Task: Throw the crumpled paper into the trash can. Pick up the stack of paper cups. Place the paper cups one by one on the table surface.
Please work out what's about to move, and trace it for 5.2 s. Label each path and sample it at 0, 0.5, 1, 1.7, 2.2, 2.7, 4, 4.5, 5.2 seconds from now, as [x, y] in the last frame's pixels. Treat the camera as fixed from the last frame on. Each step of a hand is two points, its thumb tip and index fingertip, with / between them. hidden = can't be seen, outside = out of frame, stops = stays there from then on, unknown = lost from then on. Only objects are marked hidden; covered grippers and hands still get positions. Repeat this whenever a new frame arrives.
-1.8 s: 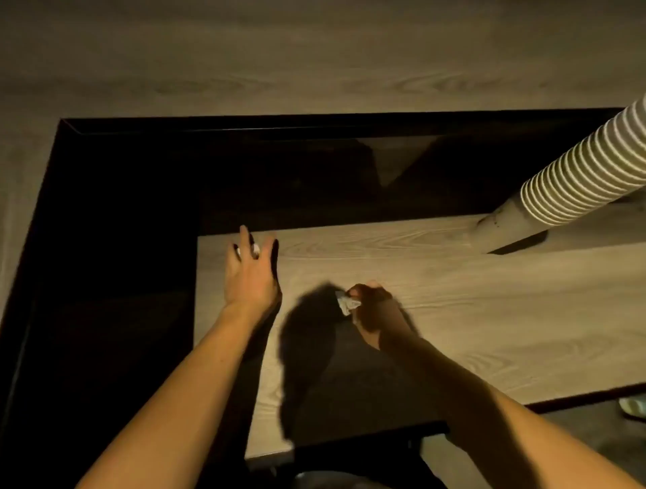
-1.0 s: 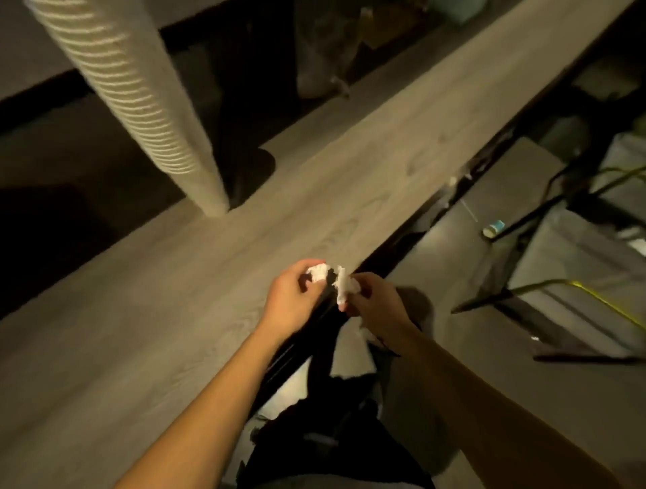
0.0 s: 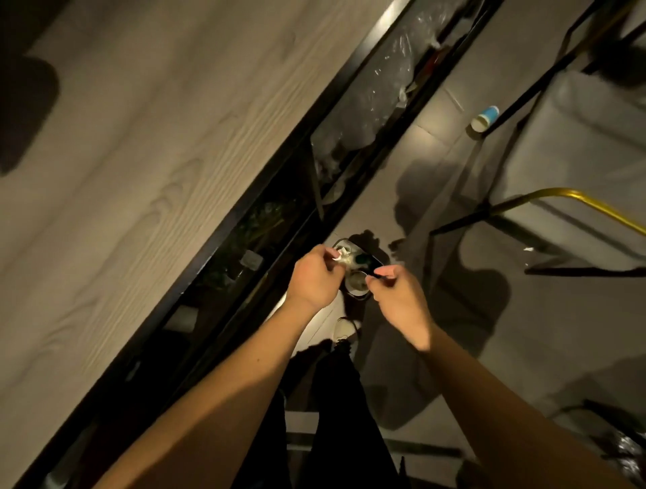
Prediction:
left hand: [340, 262]/[337, 256] outside unknown
right hand: [366, 278]/[371, 275] [58, 291]/[49, 285] unknown

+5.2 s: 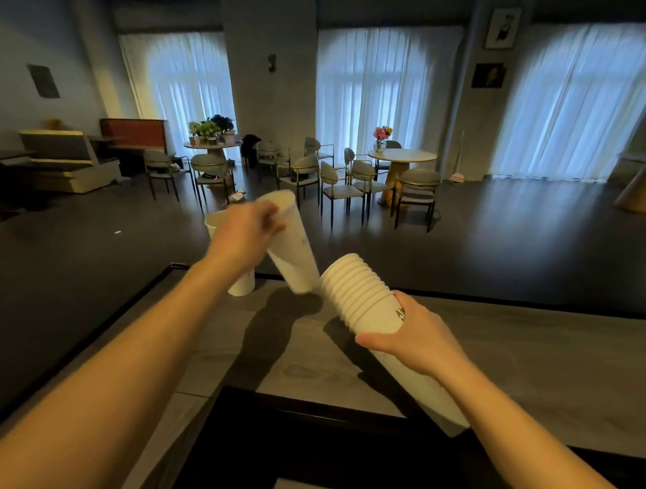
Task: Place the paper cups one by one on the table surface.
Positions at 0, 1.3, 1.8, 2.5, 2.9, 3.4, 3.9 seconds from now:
short stack of white paper cups: [382, 323] [403, 316] [432, 315] [449, 313] [476, 323] stops
white paper cup: [291, 244] [280, 252] stops
white paper cup: hidden [346, 248] [339, 265] [338, 257] stops
white paper cup: hidden hidden hidden [410, 255] [407, 228] [393, 266] [391, 258]
left hand: [280, 220]/[278, 214] [350, 241]/[343, 233] [349, 253]/[348, 237] [421, 253]/[428, 264] [404, 204]/[395, 195] [405, 251]/[403, 231] [460, 257]/[456, 266]
right hand: [354, 338]/[374, 300] [383, 339]/[399, 279] [411, 330]/[425, 281] [425, 328]/[442, 273] [449, 337]/[464, 283] [453, 337]/[469, 290] [447, 335]/[467, 286]

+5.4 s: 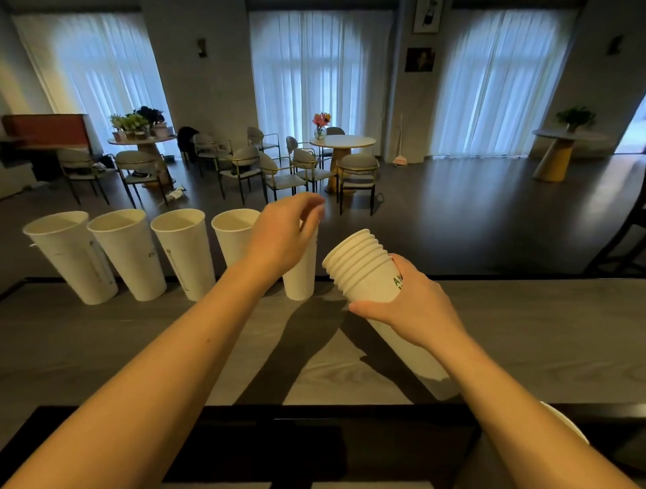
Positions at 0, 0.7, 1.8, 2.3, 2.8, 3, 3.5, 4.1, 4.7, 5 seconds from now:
short stack of white paper cups: [378, 292] [458, 285] [475, 295] [495, 303] [484, 291] [489, 292] [521, 304] [539, 302] [557, 299] [577, 303]
white paper cup: hidden [372, 229] [360, 248] stops
white paper cup: hidden hidden [453, 258] [430, 251] [405, 255] [427, 249] stops
white paper cup: hidden hidden hidden hidden hidden hidden [515, 253] [470, 255] [478, 243] [478, 243]
white paper cup: hidden hidden hidden hidden hidden hidden hidden hidden [627, 267] outside
left hand: [321, 210]/[321, 194] [369, 210]/[360, 200] [454, 256]/[466, 255] [431, 224]/[428, 206] [414, 242]/[416, 217] [463, 221]/[454, 205] [503, 250]/[494, 244] [470, 239]/[465, 223] [567, 264]/[565, 268] [583, 258]/[569, 249]
right hand: [349, 303]/[376, 259] [438, 309]/[457, 252] [448, 311]/[462, 258] [472, 315]/[488, 276] [465, 305]/[480, 265] [469, 306]/[488, 262] [491, 318]/[511, 268] [512, 311]/[535, 274] [530, 309]/[556, 270] [549, 314]/[585, 258]

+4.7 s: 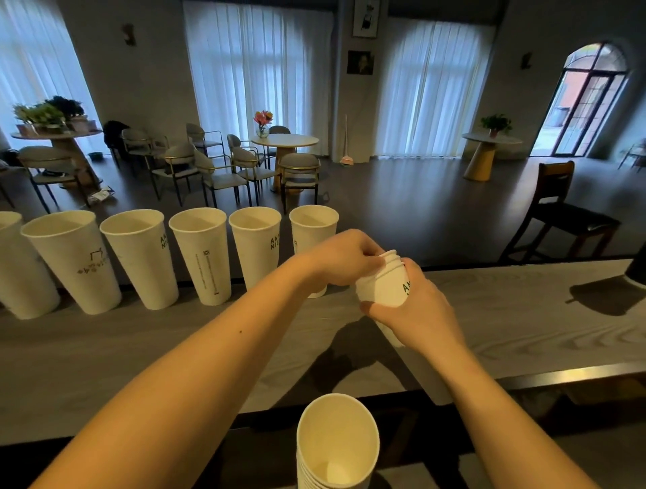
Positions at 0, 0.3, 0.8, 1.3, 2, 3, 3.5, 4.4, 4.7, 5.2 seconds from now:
short stack of white paper cups: [387, 292] [399, 295] [422, 296] [428, 290] hidden hidden hidden hidden hidden hidden
tall stack of white paper cups: [337, 446] [337, 446] [337, 446] [337, 446] [337, 446] [337, 446] [337, 446] outside outside outside
white paper cup: [378, 260] [389, 251] [370, 259] [368, 249] [365, 235] stops
white paper cup: hidden hidden hidden hidden [440, 240] [415, 230] stops
white paper cup: hidden hidden hidden hidden [471, 319] [439, 300] [432, 283] stops
left hand: [385, 257]/[391, 262] [395, 252]/[389, 244] [379, 243]/[375, 233] [405, 219]/[405, 198] [447, 215]/[437, 210] [411, 248]/[410, 245] [399, 340]/[401, 326] [320, 428]/[319, 403] outside/[293, 427] outside/[200, 360]
right hand: [360, 304]/[391, 264] [373, 307]/[410, 251] [398, 311]/[435, 264] [399, 303]/[433, 261] [442, 328]/[484, 285] [412, 286]/[458, 252] [406, 283]/[472, 249] [345, 433]/[341, 393] [336, 434]/[333, 403] outside/[248, 374]

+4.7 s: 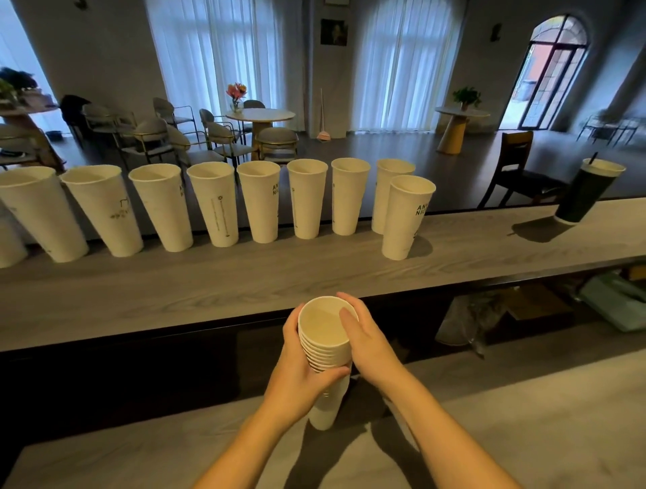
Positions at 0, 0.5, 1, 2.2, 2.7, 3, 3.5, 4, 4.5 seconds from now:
tall stack of white paper cups: [326, 358] [277, 356] [319, 328] [418, 324] [415, 321] [404, 316] [365, 312] [382, 315] [381, 317]
white paper cup: hidden hidden hidden [350, 225] [359, 216] stops
white paper cup: hidden hidden hidden hidden hidden hidden [325, 220] [312, 223] [316, 219]
left hand: [355, 373]/[308, 302] [281, 320]/[249, 243] [278, 216]/[296, 219] [355, 205]/[357, 202] [363, 200]/[370, 190] [382, 197]/[389, 200] [327, 213]/[331, 210] [321, 203]/[321, 200] [326, 198]/[330, 178]
right hand: [338, 308]/[334, 293] [242, 326]/[278, 260] [285, 285]/[307, 237] [395, 278]/[404, 246] [394, 279]/[404, 244] [380, 275]/[389, 239] [330, 279]/[343, 233] [350, 277]/[363, 240] [351, 277]/[366, 236]

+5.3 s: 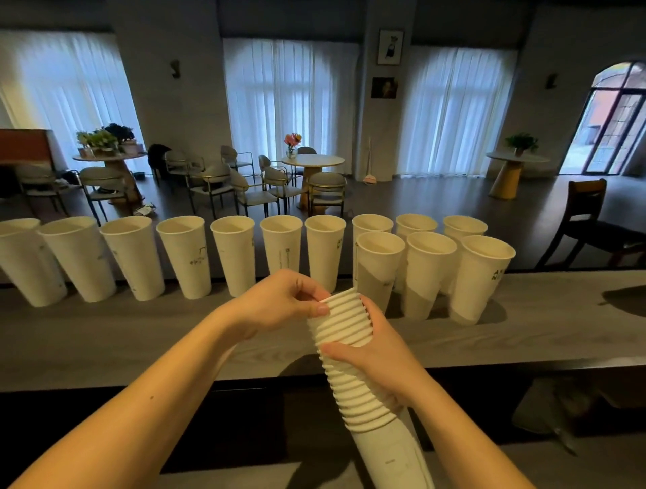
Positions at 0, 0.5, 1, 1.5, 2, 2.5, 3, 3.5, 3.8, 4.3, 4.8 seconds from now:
tall stack of white paper cups: [368, 395] [378, 400] [381, 391] [345, 399] [328, 416] [325, 397] [301, 402] [237, 411] [243, 408] [252, 402] [253, 400]
white paper cup: [336, 300] [306, 259] [327, 275] [322, 268] stops
white paper cup: hidden hidden hidden [316, 299] [242, 258] [271, 278] [264, 266] stops
white paper cup: hidden hidden hidden hidden hidden hidden hidden [206, 307] [180, 263] [212, 279] [219, 278]
left hand: [328, 307]/[338, 306] [300, 235]/[299, 222] [331, 263]/[335, 251] [310, 303]/[316, 314] [236, 237]/[230, 236] [280, 266]/[282, 258] [266, 292]/[277, 305] [207, 309]/[208, 318] [160, 233]/[166, 230] [214, 265]/[221, 260] [226, 264]/[234, 254]
right hand: [320, 347]/[343, 293] [338, 338]/[363, 297] [340, 330]/[366, 288] [296, 338]/[322, 288] [279, 343]/[318, 291] [281, 333]/[320, 284] [250, 336]/[293, 282] [188, 347]/[221, 300] [196, 341]/[237, 298] [210, 338]/[257, 294] [209, 338]/[258, 292]

